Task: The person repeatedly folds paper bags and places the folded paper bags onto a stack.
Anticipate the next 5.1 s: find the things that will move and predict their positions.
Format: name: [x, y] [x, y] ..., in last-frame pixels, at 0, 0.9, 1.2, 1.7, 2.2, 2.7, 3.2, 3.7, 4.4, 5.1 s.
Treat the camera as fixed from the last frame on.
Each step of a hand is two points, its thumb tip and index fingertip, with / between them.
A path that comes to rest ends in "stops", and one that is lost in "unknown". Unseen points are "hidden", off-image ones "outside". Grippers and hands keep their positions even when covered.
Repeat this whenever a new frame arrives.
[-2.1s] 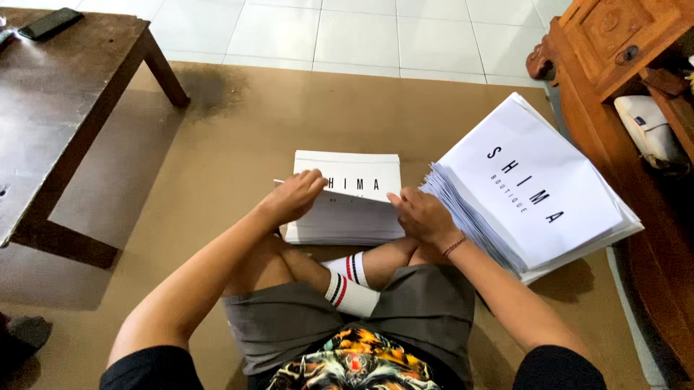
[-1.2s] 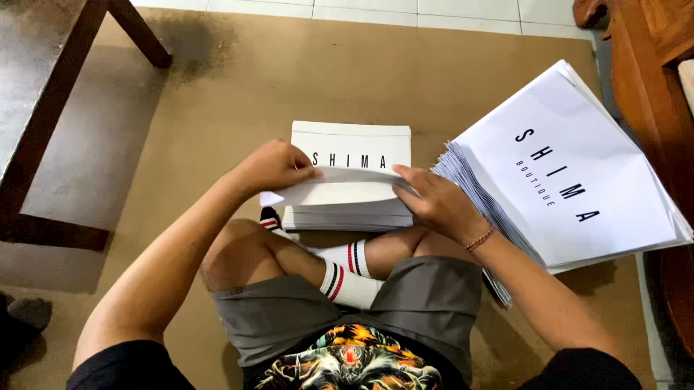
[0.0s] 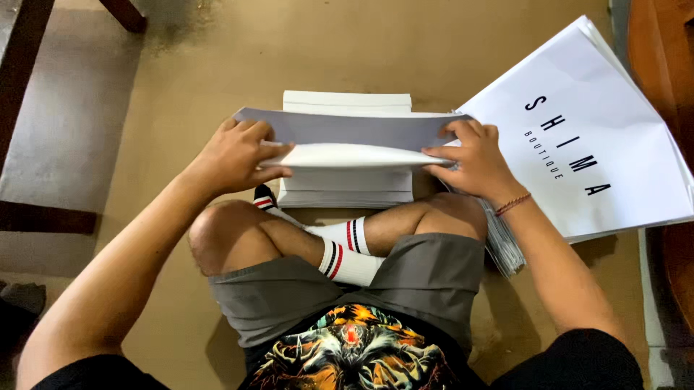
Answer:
white SHIMA paper bag: [352, 149] [342, 134] [319, 117] [369, 162] [362, 145] [387, 159] [393, 121] [371, 121] [362, 157] [369, 150]
left hand: [288, 173]/[285, 151] [274, 155]/[273, 157] [337, 142]/[347, 150] [326, 156]/[346, 153] [359, 167]/[329, 194] [343, 148]/[357, 132] [286, 82]/[278, 86] [346, 124]/[350, 151] [356, 173]/[351, 168] [368, 175]/[373, 160]
right hand: [427, 167]/[429, 152] [408, 140]/[417, 144] [351, 155]/[360, 153] [396, 205]/[400, 185] [383, 161]/[405, 184] [389, 165]/[378, 160] [469, 137]/[512, 160] [417, 171]/[456, 102] [378, 179]/[400, 176] [380, 193]/[404, 201]

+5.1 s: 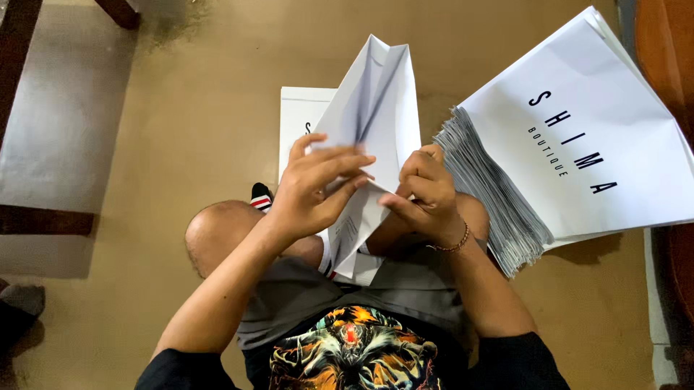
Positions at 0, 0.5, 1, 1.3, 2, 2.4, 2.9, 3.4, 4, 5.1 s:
white SHIMA paper bag: [367, 152] [377, 188] [404, 149] [499, 104] [586, 150] [573, 150] stops
white SHIMA paper bag: [301, 119] [301, 119] [301, 119] [301, 119] [301, 119] [381, 131] [352, 133] [351, 150] [342, 149] [346, 141]
left hand: [366, 177]/[370, 162] [343, 195]/[355, 192] [258, 87]/[233, 101] [323, 79]/[307, 44] [302, 170]/[273, 156] [281, 162]/[282, 158] [229, 105]/[225, 92] [295, 135]/[312, 124] [299, 117]/[296, 113] [266, 150]/[285, 137]
right hand: [378, 196]/[403, 203] [381, 170]/[383, 172] [533, 166]/[541, 107] [603, 143]/[641, 152] [636, 219]/[688, 228] [443, 162]/[458, 141] [413, 131]/[399, 109] [420, 146]/[406, 125] [392, 179]/[391, 175] [438, 159]/[435, 141]

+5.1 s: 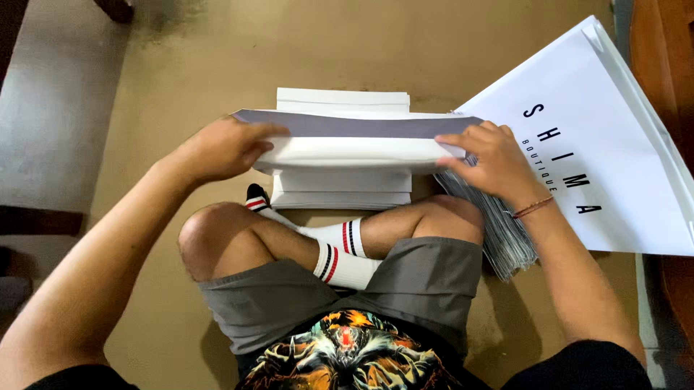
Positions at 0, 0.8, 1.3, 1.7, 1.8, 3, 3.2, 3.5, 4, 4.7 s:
white SHIMA paper bag: [356, 144] [343, 131] [316, 118] [339, 128] [358, 155] [411, 136] [399, 148] [366, 128] [370, 136] [355, 159]
left hand: [267, 148]/[286, 135] [288, 154]/[280, 157] [334, 148]/[343, 155] [322, 123]/[320, 154] [336, 139]/[328, 160] [405, 165]/[392, 139] [362, 151]/[367, 148] [242, 63]/[232, 65] [307, 130]/[320, 156] [356, 167]/[324, 196]
right hand: [441, 159]/[438, 141] [352, 153]/[356, 153] [371, 144]/[376, 146] [386, 174]/[407, 90] [374, 202]/[379, 141] [390, 151]/[399, 142] [403, 151]/[421, 160] [453, 128]/[486, 160] [414, 187]/[456, 126] [376, 173]/[398, 191]

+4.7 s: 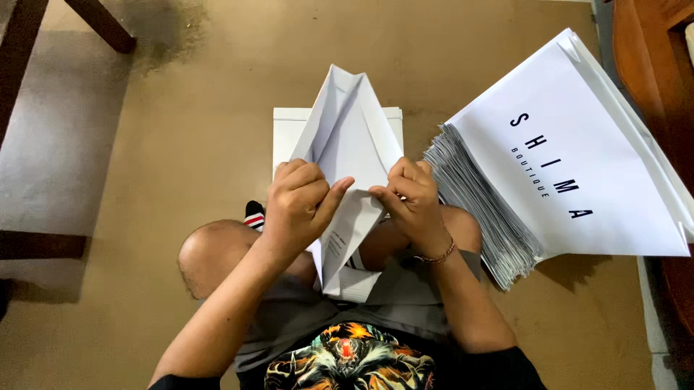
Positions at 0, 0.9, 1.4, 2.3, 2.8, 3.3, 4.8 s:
white SHIMA paper bag: [347, 173] [384, 228] [363, 205] [581, 163] [570, 168] [554, 163] [554, 163]
white SHIMA paper bag: [287, 135] [287, 135] [287, 135] [287, 135] [287, 135] [347, 157] [327, 176]
left hand: [348, 181]/[319, 210] [347, 236]/[355, 231] [232, 165]/[196, 179] [377, 190]/[386, 169] [292, 192]/[262, 175] [270, 182]/[272, 179] [306, 167]/[314, 160]
right hand: [368, 186]/[391, 203] [351, 219]/[364, 208] [475, 185]/[532, 192] [607, 226]/[654, 233] [551, 243]/[603, 263] [394, 155]/[405, 111] [379, 201]/[390, 198]

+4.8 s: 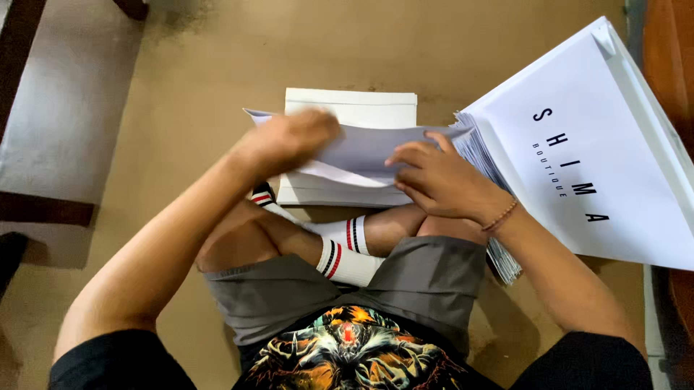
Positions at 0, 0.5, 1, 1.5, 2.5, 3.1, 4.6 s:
white SHIMA paper bag: [358, 154] [356, 139] [356, 141] [352, 130] [314, 109] [373, 150] [403, 116]
left hand: [322, 147]/[329, 141] [282, 142]/[288, 137] [290, 170]/[291, 150] [321, 156]/[315, 151] [346, 124]/[346, 152] [352, 195]/[347, 170] [321, 96]/[322, 64]
right hand: [393, 187]/[403, 186] [460, 148]/[451, 140] [436, 163]/[437, 148] [348, 153]/[349, 143] [367, 156]/[377, 135] [408, 180]/[420, 169] [426, 148]/[475, 154]

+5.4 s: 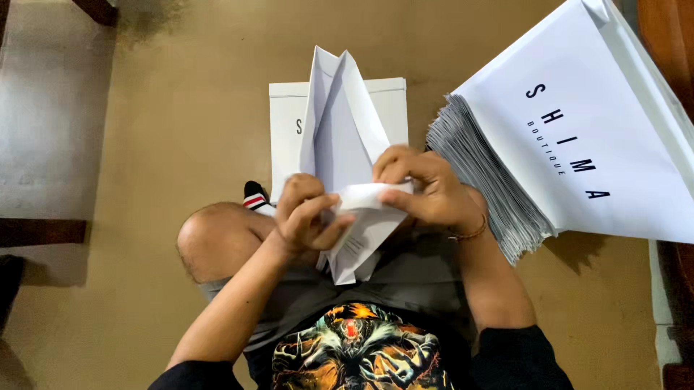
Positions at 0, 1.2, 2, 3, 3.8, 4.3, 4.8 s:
white SHIMA paper bag: [349, 168] [352, 166] [373, 189] [607, 175] [577, 149] [565, 155] [565, 155]
white SHIMA paper bag: [287, 130] [287, 130] [287, 130] [287, 130] [287, 130] [360, 118] [320, 125]
left hand: [354, 221]/[336, 196] [336, 169]/[313, 151] [221, 172]/[187, 176] [426, 135]/[411, 117] [300, 158]/[261, 150] [274, 158]/[268, 153] [282, 132]/[254, 82]
right hand: [380, 197]/[386, 195] [367, 202]/[368, 202] [500, 148]/[560, 158] [433, 187]/[437, 174] [489, 168]/[501, 159] [399, 122]/[405, 84] [392, 129]/[374, 109]

